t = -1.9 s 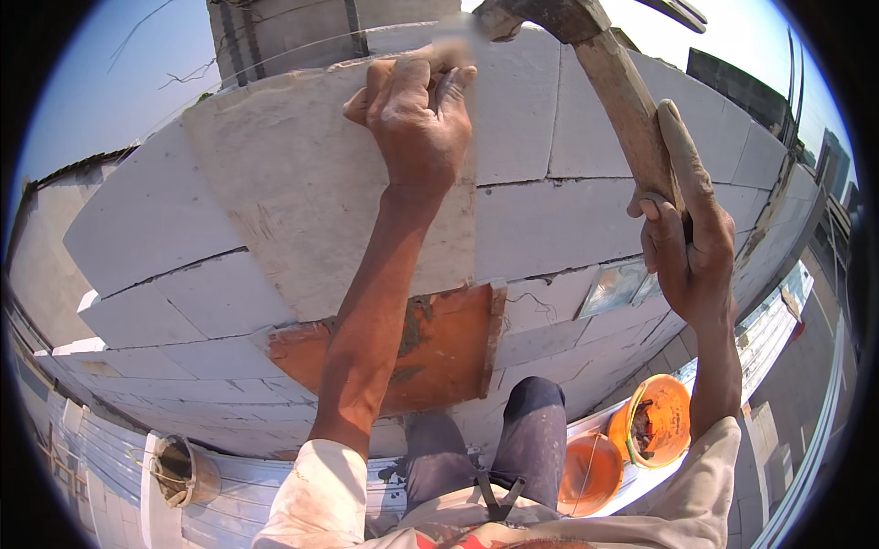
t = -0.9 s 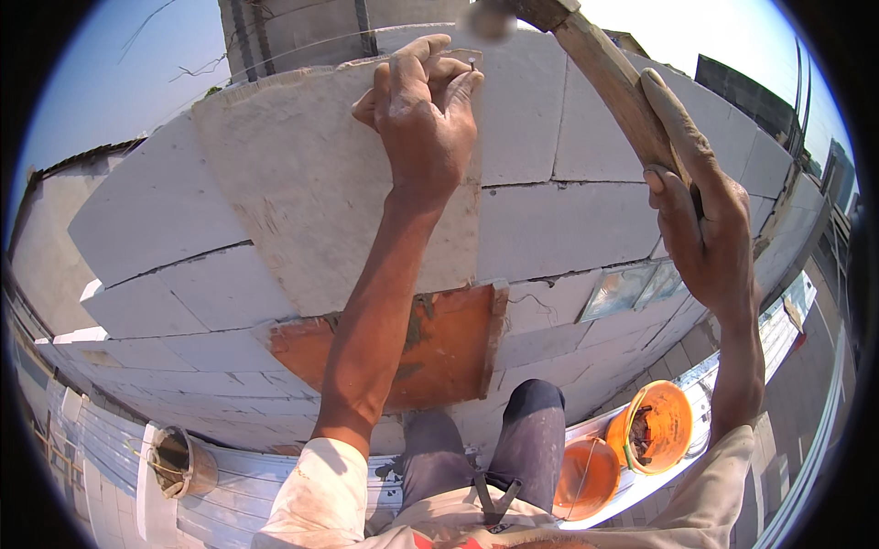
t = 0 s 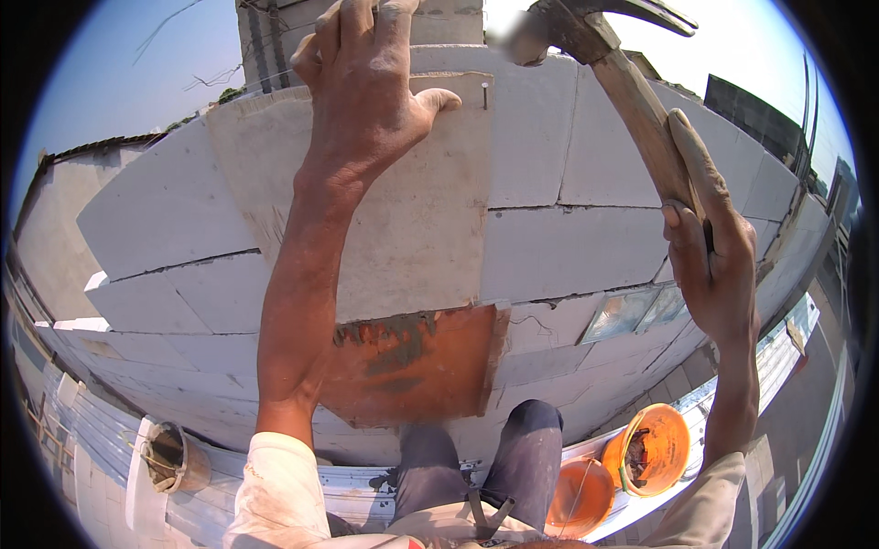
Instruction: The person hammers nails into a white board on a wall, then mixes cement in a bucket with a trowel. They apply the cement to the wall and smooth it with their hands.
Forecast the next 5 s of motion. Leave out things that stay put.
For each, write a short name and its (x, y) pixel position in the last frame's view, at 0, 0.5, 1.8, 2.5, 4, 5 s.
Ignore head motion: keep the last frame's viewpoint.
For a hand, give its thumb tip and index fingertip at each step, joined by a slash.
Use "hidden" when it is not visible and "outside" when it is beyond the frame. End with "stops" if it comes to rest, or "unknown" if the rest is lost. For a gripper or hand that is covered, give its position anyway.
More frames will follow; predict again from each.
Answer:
claw hammer with wooden handle: (639, 110) (623, 103) (693, 127) (737, 125) (476, 445) (489, 470)
left hand: (443, 88)/(416, 2) (426, 105)/(410, 29) (431, 80)/(403, 63) (422, 70)/(399, 57) (450, 408)/(450, 366) (492, 461)/(466, 441)
right hand: (667, 214)/(670, 150) (654, 202)/(658, 136) (657, 236)/(685, 163) (680, 237)/(716, 162) (471, 478)/(484, 459) (634, 441)/(635, 440)

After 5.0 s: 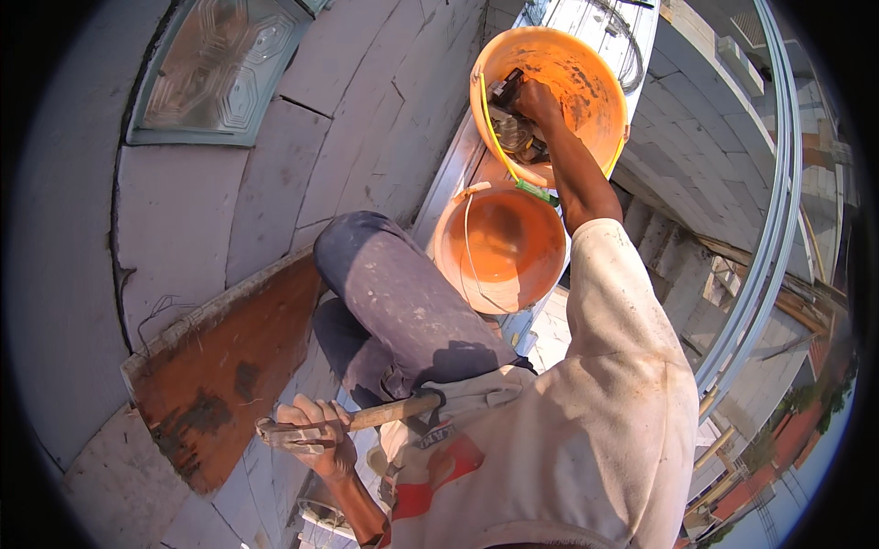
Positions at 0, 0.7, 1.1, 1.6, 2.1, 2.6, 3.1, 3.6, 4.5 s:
claw hammer with wooden handle: (350, 420) (344, 412) (345, 410) (346, 414) (345, 416) (343, 416) (337, 415) (233, 431) (170, 514)
small steel nail: hidden hidden hidden hidden hidden hidden (385, 403) (267, 497) hidden
left hand: (334, 433)/(303, 423) (329, 417)/(304, 413) (327, 413)/(304, 411) (322, 418)/(302, 414) (328, 417)/(307, 415) (324, 417)/(307, 417) (317, 404)/(324, 396) (298, 493)/(285, 472) unknown
right hand: (512, 97)/(513, 92) (516, 100)/(524, 95) (552, 90)/(555, 90) (500, 99)/(509, 93) (512, 95)/(518, 91) (547, 77)/(551, 79) (385, 405)/(373, 394) (314, 453)/(297, 463) (225, 535)/(152, 498)

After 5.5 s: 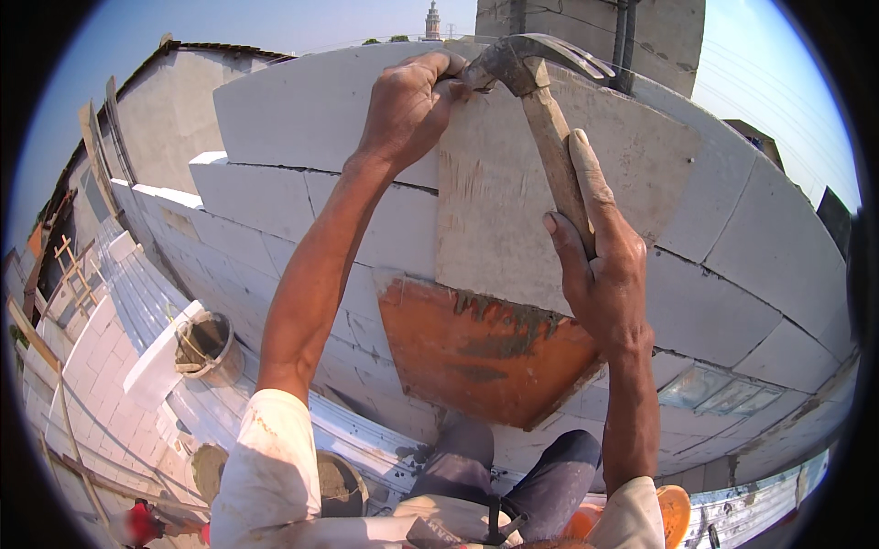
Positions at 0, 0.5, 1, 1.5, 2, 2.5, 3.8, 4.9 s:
claw hammer with wooden handle: (552, 148) (592, 142) (562, 148) (564, 161) (581, 154) (581, 147) (626, 184) (585, 422)
left hand: (465, 87)/(463, 81) (468, 89)/(465, 84) (469, 88)/(461, 82) (460, 69)/(449, 41) (456, 61)/(441, 42) (458, 58)/(441, 42) (464, 54)/(447, 41) (455, 73)/(437, 31)
right hand: (557, 224)/(592, 146) (566, 219)/(606, 141) (562, 225)/(589, 151) (555, 230)/(588, 158) (564, 234)/(603, 165) (564, 229)/(609, 158) (543, 225)/(589, 162) (559, 443)/(565, 426)

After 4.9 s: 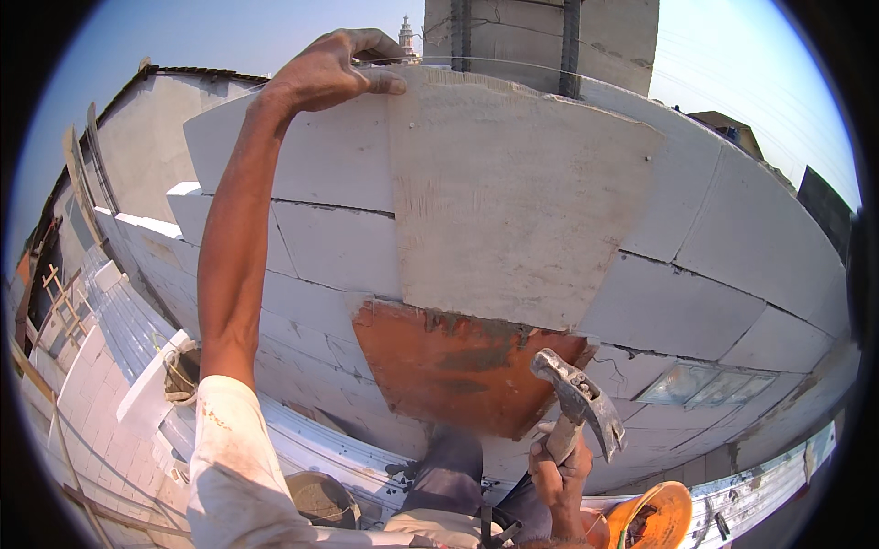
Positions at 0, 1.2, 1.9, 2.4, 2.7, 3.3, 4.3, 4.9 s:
claw hammer with wooden handle: (566, 428) (643, 535) hidden hidden hidden hidden hidden hidden
left hand: (408, 96)/(392, 55) (442, 489)/(450, 465) (435, 506)/(436, 477) (476, 503)/(465, 458) (470, 512)/(439, 471) (354, 539)/(336, 538) (351, 156)/(327, 120) (410, 142)/(396, 69)
right hand: (541, 450)/(546, 433) outside/(643, 547) (557, 475)/(565, 455) (523, 461)/(524, 454) (538, 483)/(531, 468) (588, 529)/(580, 517) (649, 481)/(643, 469) (618, 503)/(621, 480)

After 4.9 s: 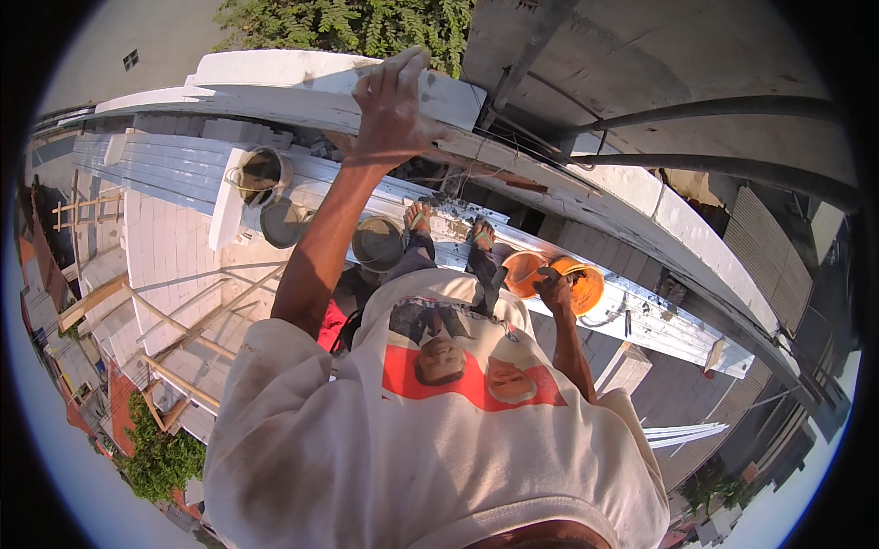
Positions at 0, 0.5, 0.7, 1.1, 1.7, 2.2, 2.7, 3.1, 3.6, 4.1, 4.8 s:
left hand: (445, 130)/(428, 58) (451, 129)/(433, 58) (459, 130)/(435, 59) (461, 127)/(431, 60) (461, 132)/(435, 65) (452, 134)/(433, 75) (438, 134)/(412, 75) (446, 136)/(421, 78) (452, 127)/(425, 68) (448, 131)/(424, 76) (423, 172)/(375, 141)
right hand: (535, 284)/(542, 271) (526, 274)/(532, 262) (525, 276)/(530, 264) (522, 272)/(526, 261) (524, 247)/(528, 233) (527, 248)/(532, 234) (531, 254)/(536, 240) (539, 252)/(543, 240) (536, 254)/(539, 242) (532, 245)/(533, 232) (544, 250)/(538, 241)

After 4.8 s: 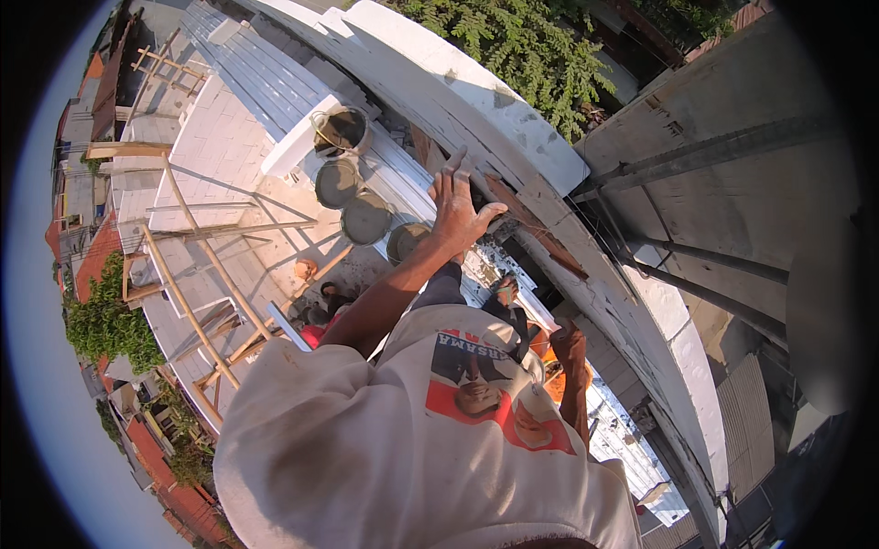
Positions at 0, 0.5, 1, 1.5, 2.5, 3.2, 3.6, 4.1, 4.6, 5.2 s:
dark bucket of wet cement: (408, 244) (408, 244) (408, 244) (408, 244) (425, 246) (465, 260) (464, 269) stops
left hand: (501, 210)/(477, 161) (463, 304)/(461, 290) (458, 224)/(448, 204) (456, 323)/(443, 307) (427, 244)/(430, 251) (482, 281)/(474, 275) (461, 296)/(466, 277) (424, 278)/(434, 253) (406, 288)/(421, 247) (411, 302)/(421, 269)
right hand: (560, 329)/(559, 319) (560, 325)/(562, 312) (543, 302)/(541, 289) (520, 336)/(517, 322) (485, 351)/(488, 345) (477, 350)/(480, 345) (473, 359)/(478, 352) (487, 371)/(490, 371) (531, 376)/(535, 379) (545, 382)/(537, 383)

